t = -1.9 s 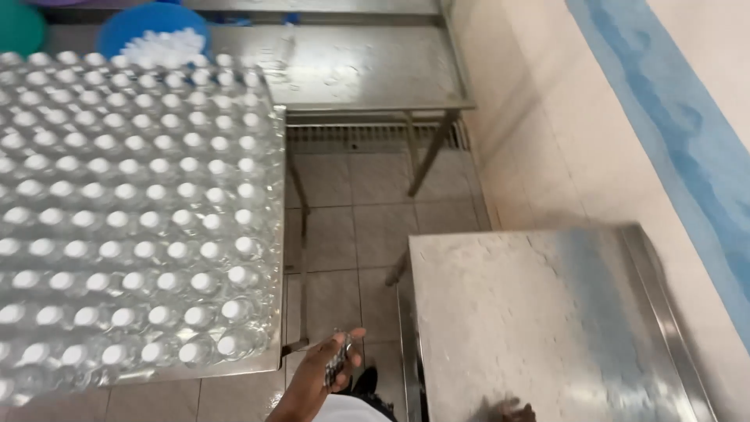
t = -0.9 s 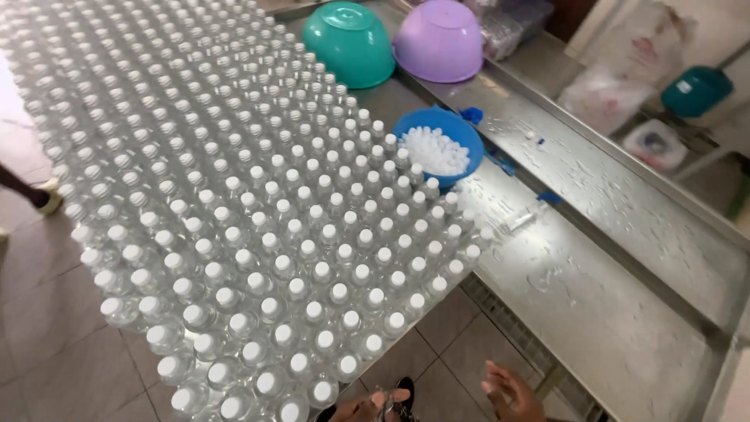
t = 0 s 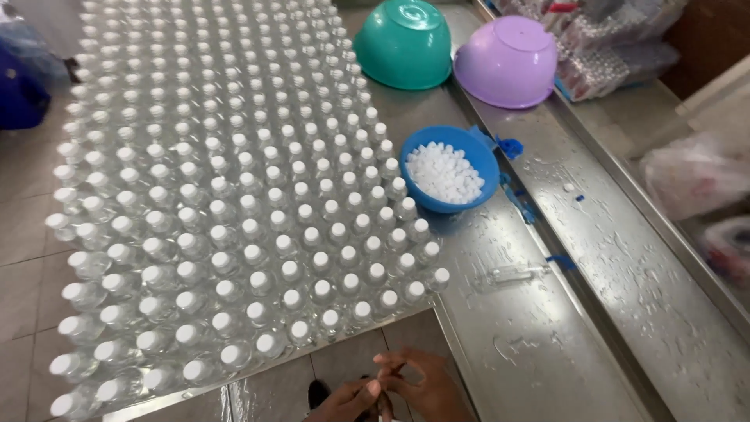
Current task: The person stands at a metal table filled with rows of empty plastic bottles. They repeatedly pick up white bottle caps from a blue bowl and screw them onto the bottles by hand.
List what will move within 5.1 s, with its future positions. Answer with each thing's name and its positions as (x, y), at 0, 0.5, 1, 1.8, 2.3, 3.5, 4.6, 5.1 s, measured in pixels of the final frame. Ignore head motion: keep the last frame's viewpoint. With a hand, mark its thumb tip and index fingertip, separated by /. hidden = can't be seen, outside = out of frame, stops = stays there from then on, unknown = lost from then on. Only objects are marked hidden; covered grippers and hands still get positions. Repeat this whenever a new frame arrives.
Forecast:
stack of striped plastic cap seals: (331, 377) (384, 358) (407, 347) (417, 337) (414, 332) (413, 329) (373, 343) (385, 344)
clear striped cap seal: hidden (455, 339) (447, 272) stops
clear striped cap seal: hidden hidden hidden hidden hidden (451, 254) (434, 247) (438, 249)
left hand: (380, 380)/(393, 409) (405, 350)/(408, 340) (423, 333)/(425, 324) (430, 326)/(433, 320) (420, 313)/(430, 304) (417, 304)/(428, 296) (375, 318)/(387, 307) (388, 317)/(400, 306)
right hand: (380, 377)/(377, 362) (434, 327)/(432, 317) (459, 262)/(452, 258) (447, 283)/(450, 261) (448, 286)/(446, 263) (453, 258)/(447, 248) (439, 254)/(440, 236) (441, 258)/(432, 237)

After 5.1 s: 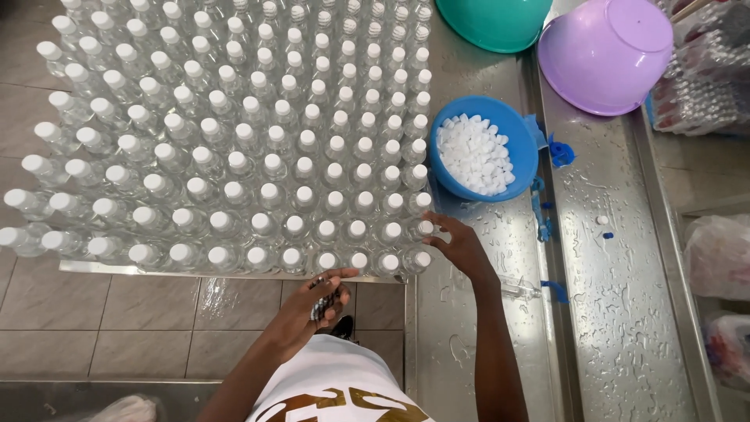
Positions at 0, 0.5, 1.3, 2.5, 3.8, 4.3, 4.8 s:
stack of striped plastic cap seals: (323, 302) (346, 306) (332, 284) (355, 245) (374, 246) (354, 232) (331, 227)
clear striped cap seal: hidden hidden (393, 235) (423, 196) stops
left hand: (337, 278)/(357, 271) (352, 261)/(383, 264) (339, 259)/(363, 263) (361, 216)/(384, 230) (382, 208)/(409, 219) (359, 201)/(381, 210) (336, 214)/(352, 202)
right hand: (424, 239)/(425, 214) (355, 296)/(360, 265) (389, 241)/(392, 229) (422, 206)/(427, 185) (378, 239)/(379, 220) (424, 167)/(419, 163) (430, 164)/(427, 158)

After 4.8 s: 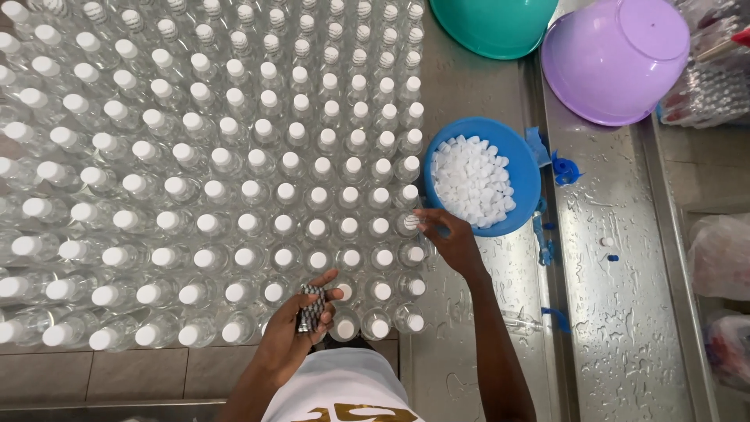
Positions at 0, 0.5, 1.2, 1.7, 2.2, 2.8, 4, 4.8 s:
stack of striped plastic cap seals: (311, 308) (316, 309) (354, 323) (341, 313) (320, 303) (330, 302) (340, 303) (339, 297)
clear striped cap seal: hidden hidden (367, 291) (399, 229) (410, 191) stops
clear striped cap seal: hidden hidden hidden hidden hidden hidden (416, 148) (411, 162)
left hand: (315, 296)/(334, 272) (321, 295)/(342, 275) (359, 293)/(384, 299) (343, 284)/(368, 284) (319, 274)/(346, 272) (329, 274)/(356, 273) (340, 275)/(357, 261) (338, 270)/(355, 258)
right hand: (421, 223)/(417, 215) (409, 231)/(411, 211) (363, 303)/(360, 278) (398, 232)/(397, 221) (415, 195)/(413, 186) (409, 202)/(411, 176) (420, 149)/(416, 143) (414, 176)/(418, 152)

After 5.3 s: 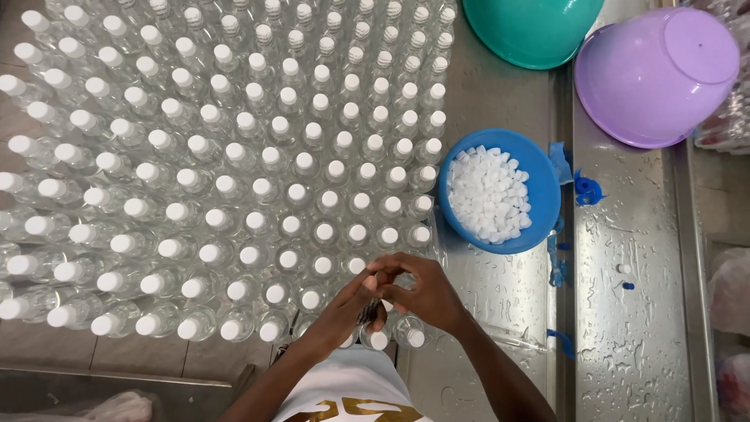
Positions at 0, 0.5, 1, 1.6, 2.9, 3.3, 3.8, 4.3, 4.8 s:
stack of striped plastic cap seals: (369, 309) (347, 298) (318, 294) (338, 300) (335, 283) (341, 281) (360, 278) (372, 275) (327, 287)
clear striped cap seal: hidden (432, 169) (434, 144) stops
clear striped cap seal: hidden hidden hidden hidden hidden hidden hidden (378, 248) (444, 67)
left hand: (372, 278)/(399, 267) (353, 275)/(376, 262) (318, 277)/(334, 251) (341, 279)/(364, 270) (331, 262)/(358, 259) (336, 260)/(363, 259) (357, 255)/(384, 270) (369, 262)/(392, 275) (322, 269)/(351, 266)
right hand: (373, 291)/(371, 270) (433, 175)/(432, 170) (438, 148)/(439, 138) (432, 160)/(439, 138) (445, 108)/(445, 101) (433, 122)/(445, 98) (393, 221)/(391, 199) (387, 245)/(379, 229) (443, 71)/(448, 63)

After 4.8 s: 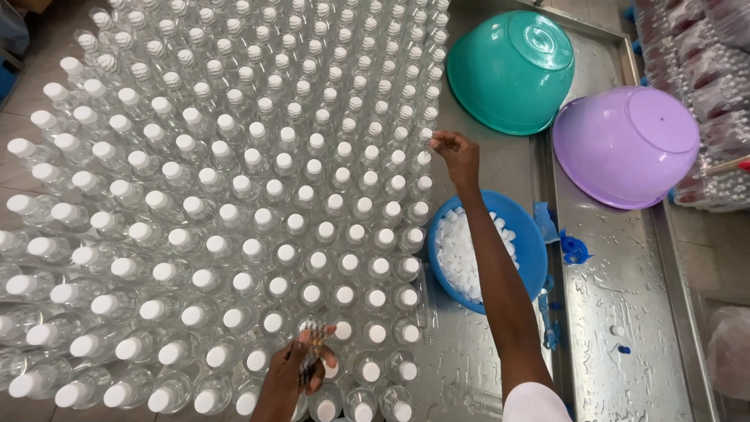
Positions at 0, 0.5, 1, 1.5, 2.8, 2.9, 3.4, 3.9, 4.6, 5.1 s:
stack of striped plastic cap seals: (311, 352) (291, 348) (282, 357) (326, 374) outside outside outside outside outside outside
clear striped cap seal: (429, 138) (429, 153) (425, 156) stops
clear striped cap seal: hidden hidden hidden hidden hidden hidden hidden outside (369, 371) (371, 370)
left hand: (306, 333)/(336, 329) (282, 328)/(313, 324) (274, 340)/(304, 334) (318, 355)/(349, 353) outside outside outside outside (296, 406)/outside (302, 405)/outside
right hand: (428, 142)/(433, 136) (427, 152)/(428, 146) (419, 165)/(427, 143) (418, 283)/(421, 262) outside outside/(366, 413) outside outside (372, 377)/(372, 363) (366, 380)/(376, 379)

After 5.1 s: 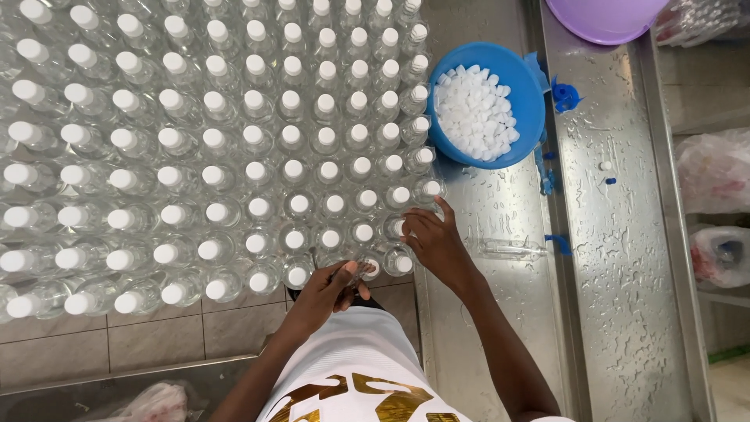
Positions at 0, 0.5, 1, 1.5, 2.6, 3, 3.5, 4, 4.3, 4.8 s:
stack of striped plastic cap seals: (355, 277) (362, 282) (351, 269) (345, 263) (376, 240) (351, 237) (342, 233) stops
clear striped cap seal: hidden (378, 259) (398, 194) stops
clear striped cap seal: hidden hidden hidden hidden (385, 210) (391, 152) (391, 153) (397, 156) (393, 157) (396, 162)
left hand: (349, 262)/(373, 279) (369, 262)/(390, 280) (352, 254)/(375, 257) (347, 246)/(370, 247) (374, 223)/(397, 233) (343, 222)/(368, 221) (335, 216)/(361, 215) (332, 213)/(360, 217) stops
right hand: (398, 237)/(407, 234) (374, 273)/(379, 247) (400, 194)/(396, 183) (403, 203)/(401, 193) (394, 212)/(387, 196) (395, 145)/(386, 140) (393, 146)/(384, 139) (401, 163)/(396, 152) (398, 171)/(394, 160) (397, 172)/(389, 155)

